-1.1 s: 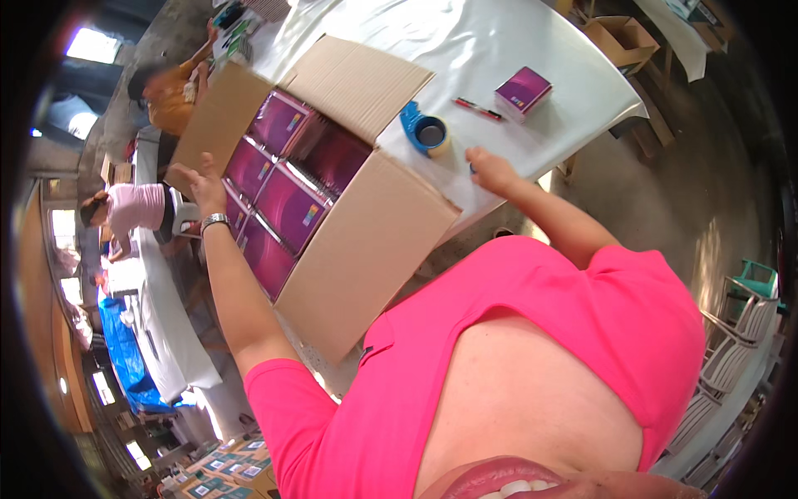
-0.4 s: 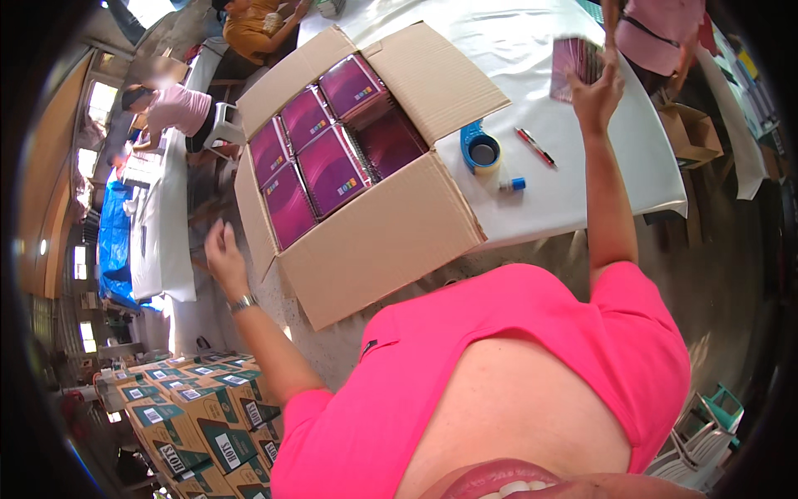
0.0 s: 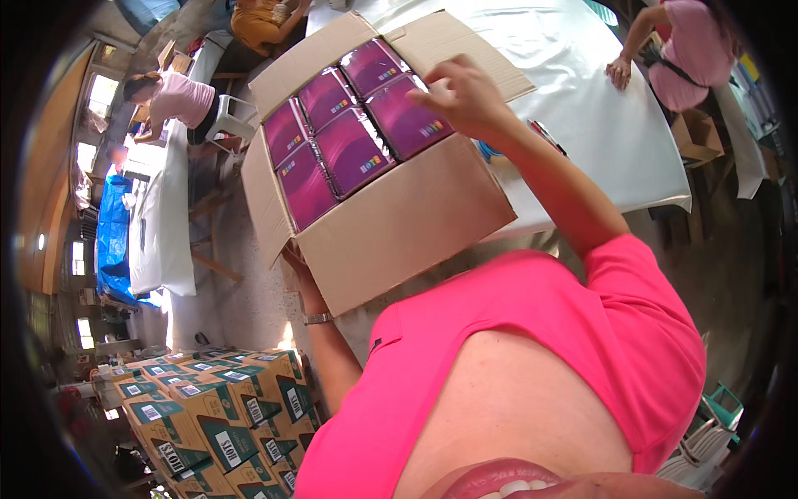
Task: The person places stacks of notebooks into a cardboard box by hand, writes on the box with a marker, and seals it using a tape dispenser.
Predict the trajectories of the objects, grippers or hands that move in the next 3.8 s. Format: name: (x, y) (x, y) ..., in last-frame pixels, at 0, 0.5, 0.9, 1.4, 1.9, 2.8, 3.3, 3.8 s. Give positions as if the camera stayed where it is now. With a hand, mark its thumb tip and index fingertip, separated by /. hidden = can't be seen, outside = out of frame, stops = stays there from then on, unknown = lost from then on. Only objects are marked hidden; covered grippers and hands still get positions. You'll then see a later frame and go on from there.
cardboard box: (372, 162) (352, 143) (358, 136) (356, 151) (362, 146) (358, 180) (360, 160) (368, 146)
blue tape dispenser: (486, 150) (486, 150) (486, 150) (486, 150) (486, 150) (346, 102) (297, 134) (456, 91)
left hand: (305, 250)/(290, 238) (323, 214)/(302, 193) (307, 196)/(277, 195) (364, 156)/(327, 131) (367, 147)/(334, 119) (272, 102)/(319, 93) (254, 150)/(262, 162) (285, 132)/(264, 120)
right hand: (421, 90)/(436, 80) (428, 98)/(421, 123) (360, 46)/(366, 39) (373, 55)/(406, 67) (472, 94)/(487, 81) (380, 100)/(335, 60) (267, 147)/(265, 128) (445, 101)/(428, 79)

